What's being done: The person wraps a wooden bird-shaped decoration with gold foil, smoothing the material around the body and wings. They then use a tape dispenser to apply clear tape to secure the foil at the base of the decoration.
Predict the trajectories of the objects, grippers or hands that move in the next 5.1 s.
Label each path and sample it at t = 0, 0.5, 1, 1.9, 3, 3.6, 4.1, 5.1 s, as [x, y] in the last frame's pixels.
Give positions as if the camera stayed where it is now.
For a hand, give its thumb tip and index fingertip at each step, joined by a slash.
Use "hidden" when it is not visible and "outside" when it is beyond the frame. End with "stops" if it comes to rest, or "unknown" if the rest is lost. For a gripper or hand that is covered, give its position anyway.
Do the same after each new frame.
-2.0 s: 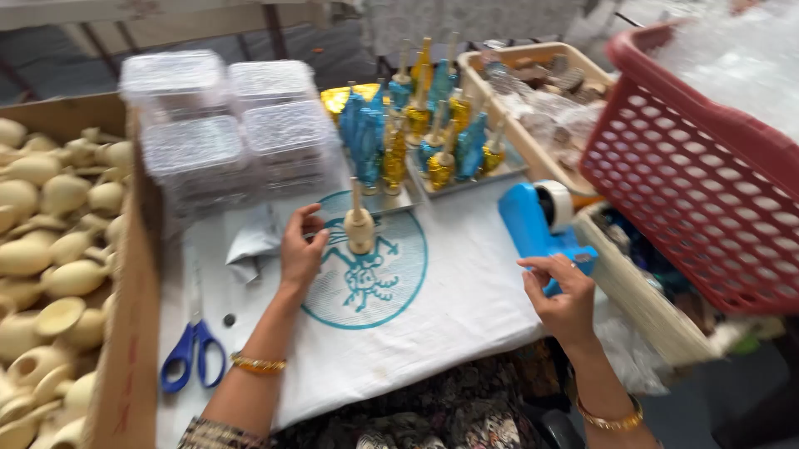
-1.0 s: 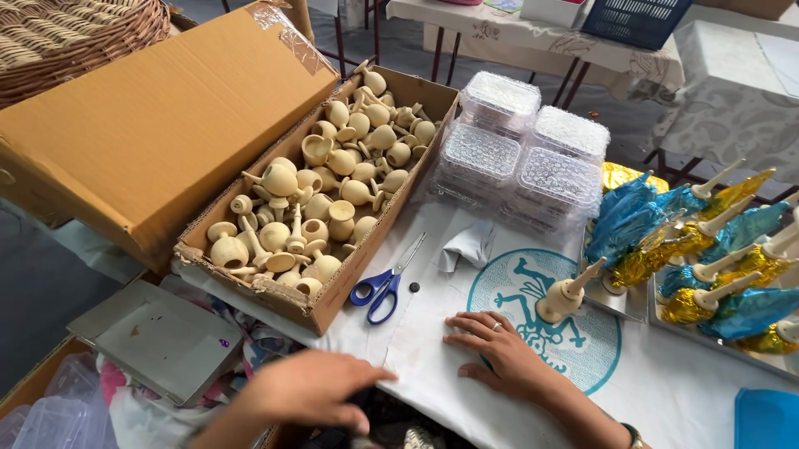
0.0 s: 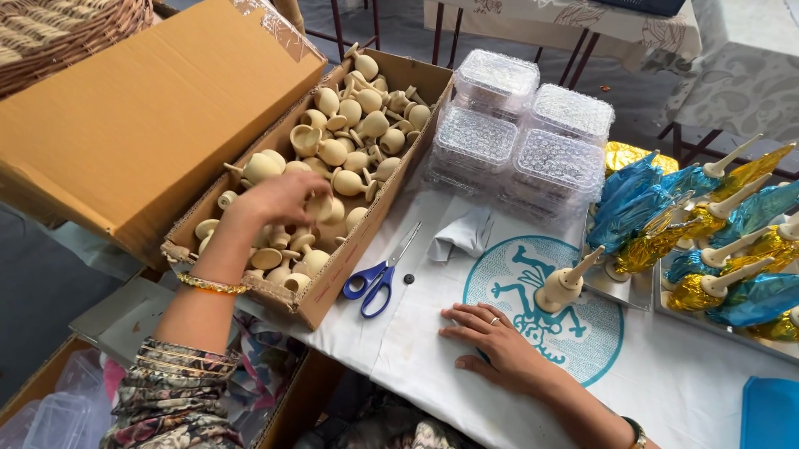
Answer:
left hand: [314, 221]/[328, 196] [255, 213]/[251, 194] [244, 371]/[237, 345] [341, 231]/[343, 193] [575, 421]/[613, 416] [574, 423]/[608, 412] [576, 419]/[610, 410] [554, 413]/[583, 404]
right hand: [455, 365]/[439, 331] [456, 366]/[436, 330] [455, 359]/[438, 327] [456, 370]/[442, 336] outside outside outside outside

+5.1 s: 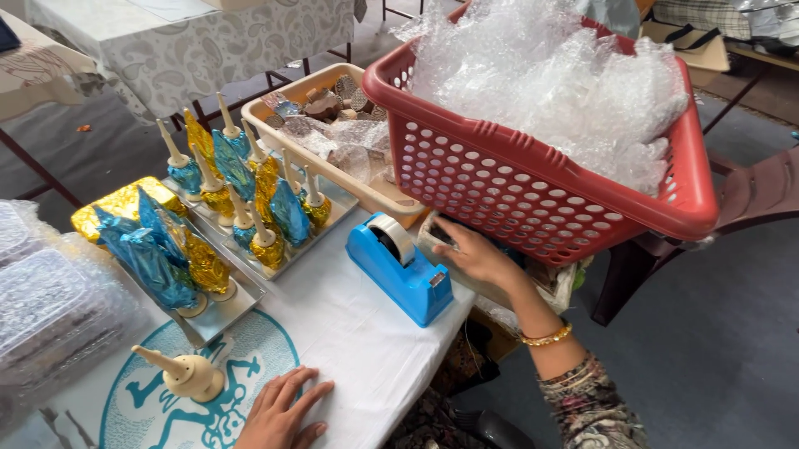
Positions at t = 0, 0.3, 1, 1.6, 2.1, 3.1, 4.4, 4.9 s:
gold and silver foil sheet: hidden hidden [461, 244] [454, 235] [349, 366] [272, 369] [305, 388] [277, 431]
crumpled gold and silver foil sheet: hidden hidden hidden [465, 240] [396, 382] [331, 401] [471, 242] [460, 281]
left hand: [327, 423]/[332, 383] [330, 424]/[334, 384] [333, 424]/[337, 383] [330, 422]/[334, 380] [285, 410]/[277, 368] [238, 413]/[230, 393] [238, 431]/[239, 396] outside/[228, 425]
right hand: [432, 248]/[437, 217] [454, 246]/[461, 241] [458, 270]/[471, 235] [487, 253]/[490, 227] outside [361, 393]/[352, 377] [487, 255]/[502, 260] [310, 400]/[287, 370]

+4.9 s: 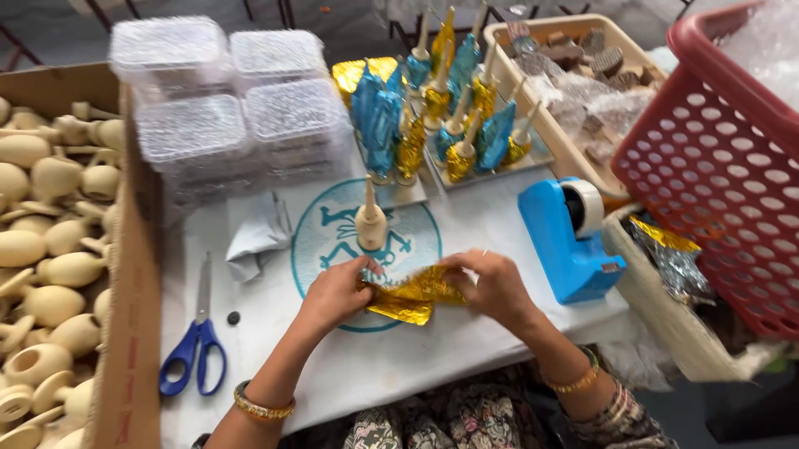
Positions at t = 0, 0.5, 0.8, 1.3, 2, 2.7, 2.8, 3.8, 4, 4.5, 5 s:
wooden decoration with a long spout: [371, 223] [371, 223] [371, 223] [371, 223] [371, 223] [371, 223] [372, 219] [375, 276] [377, 284] [383, 282] [384, 282]
gold and silver foil sheet: [412, 293] [377, 271] [390, 272] [416, 280] [377, 273] [378, 282] [379, 282] [371, 291] [371, 291] [371, 291] [357, 275]
left hand: [365, 287]/[377, 269] [312, 294]/[319, 295] [335, 313]/[352, 295] [370, 304]/[349, 265] [323, 293]/[316, 239] [398, 336]/[393, 289] [398, 335]/[391, 293] [362, 321]/[364, 300] [372, 310]/[367, 280] [382, 303]/[377, 274] [384, 299]/[379, 275]
right hand: [450, 285]/[446, 251] [423, 281]/[425, 284] [433, 290]/[431, 293] [441, 315]/[428, 313] [434, 311]/[407, 293] [394, 236]/[390, 198] [371, 237]/[369, 187] [387, 294]/[362, 257] [383, 309]/[361, 260] [447, 293]/[416, 287] [412, 300]/[414, 294]

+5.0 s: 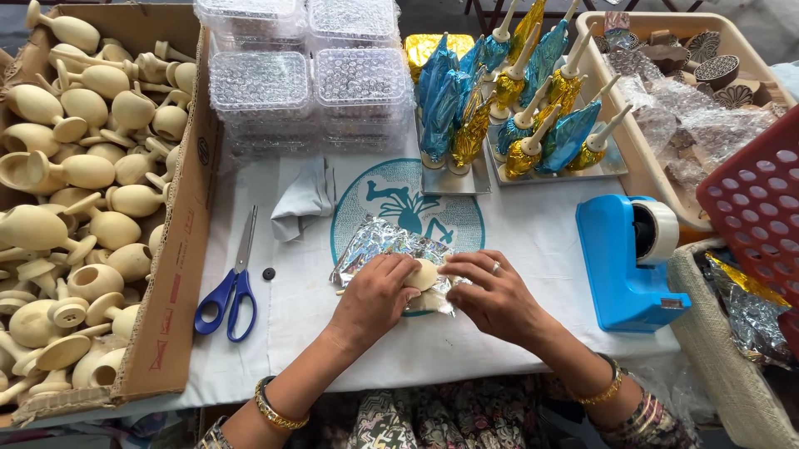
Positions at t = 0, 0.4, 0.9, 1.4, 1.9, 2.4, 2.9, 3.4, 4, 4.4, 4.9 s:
wooden decoration with a long spout: [421, 274] [415, 275] [421, 268] [423, 265] [424, 262] [415, 267] [412, 271] [416, 266] [422, 247] [429, 248] [428, 251]
gold and silver foil sheet: [395, 262] [398, 260] [410, 255] [409, 251] [418, 256] [407, 269] [406, 272] [412, 268] [421, 240] [430, 248] [426, 248]
left hand: [417, 293]/[418, 267] [425, 288]/[417, 262] [423, 270]/[414, 262] [424, 269]/[412, 263] [420, 265]/[412, 243] [411, 253]/[414, 216] [422, 245]/[412, 242] [418, 239]/[418, 240] [364, 202]/[368, 200] [403, 225]/[411, 210] [382, 197]/[385, 194]
right hand: [446, 300]/[450, 294] [436, 266]/[442, 257] [443, 253]/[447, 243] [432, 282]/[433, 266] [427, 286]/[427, 263] [429, 291]/[424, 263] [427, 290]/[424, 261] [429, 286]/[428, 251] [438, 271]/[441, 240] [451, 259]/[444, 238] [450, 260]/[441, 243]

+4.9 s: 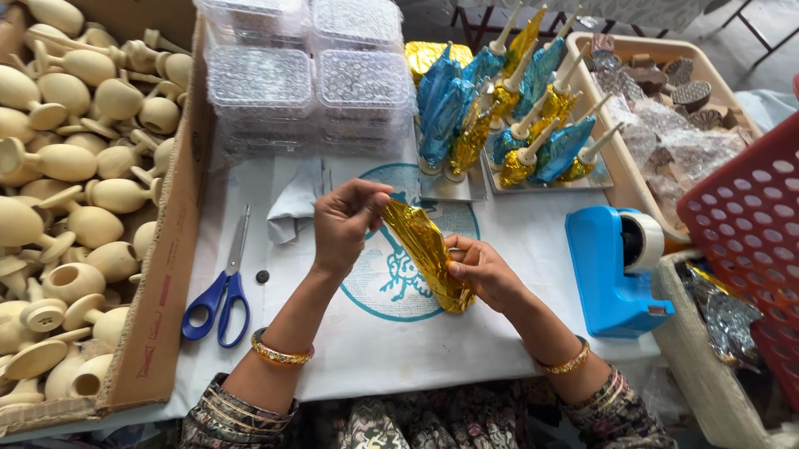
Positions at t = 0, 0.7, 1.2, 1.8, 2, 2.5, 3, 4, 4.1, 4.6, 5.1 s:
wooden decoration with a long spout: [431, 256] [449, 233] [449, 225] [461, 223] [460, 225] [459, 234] [447, 280] [454, 280] [456, 280] [465, 288] [449, 295]
gold and silver foil sheet: [427, 253] [448, 231] [449, 221] [462, 221] [461, 222] [459, 234] [443, 287] [441, 288] [441, 291] [453, 305] [451, 307]
left hand: [389, 200]/[391, 198] [442, 256]/[443, 229] [447, 254]/[439, 227] [445, 246]/[444, 221] [446, 250]/[447, 222] [450, 263]/[450, 228] [446, 287]/[456, 253] [453, 297]/[454, 245] [451, 300]/[440, 243] [454, 295]/[450, 271] [432, 267]/[431, 269]
right hand: [451, 266]/[441, 249] [470, 251]/[459, 233] [464, 248]/[455, 232] [465, 251]/[456, 231] [465, 251]/[456, 232] [463, 264]/[457, 235] [463, 284]/[474, 258] [466, 292]/[468, 266] [466, 291]/[469, 269] [455, 298]/[475, 273] [439, 305]/[463, 276]

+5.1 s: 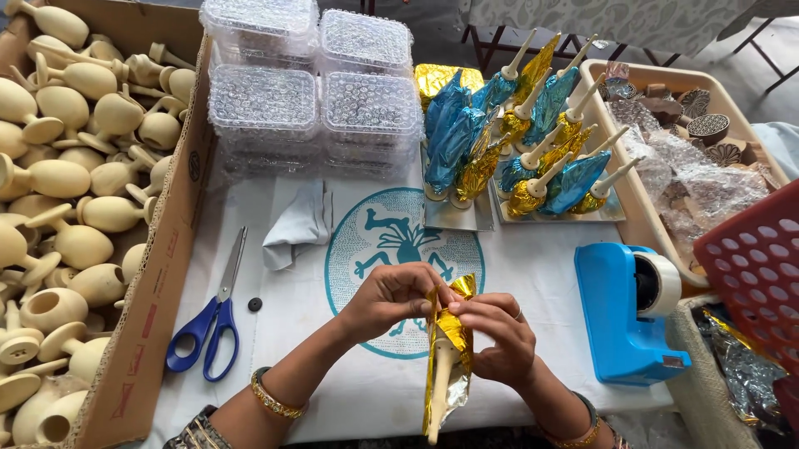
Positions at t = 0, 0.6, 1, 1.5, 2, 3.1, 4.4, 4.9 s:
wooden decoration with a long spout: [448, 337] [440, 336] [444, 336] [458, 296] [464, 282] [449, 287] [434, 269] [427, 271]
gold and silver foil sheet: [449, 349] [439, 348] [444, 345] [458, 296] [463, 283] [448, 289] [426, 269] [421, 267]
left hand: [432, 306]/[431, 307] [444, 314]/[437, 298] [446, 310]/[452, 315] [444, 290]/[446, 275] [456, 320]/[460, 269] [450, 309]/[449, 286] [415, 275]/[415, 264] [409, 258]/[403, 211]
right hand: [437, 344]/[463, 317] [442, 340]/[452, 327] [442, 339]/[452, 322] [445, 321]/[464, 283] [455, 315]/[479, 270] [447, 286]/[473, 216] [431, 306]/[431, 268] [429, 311]/[426, 272]

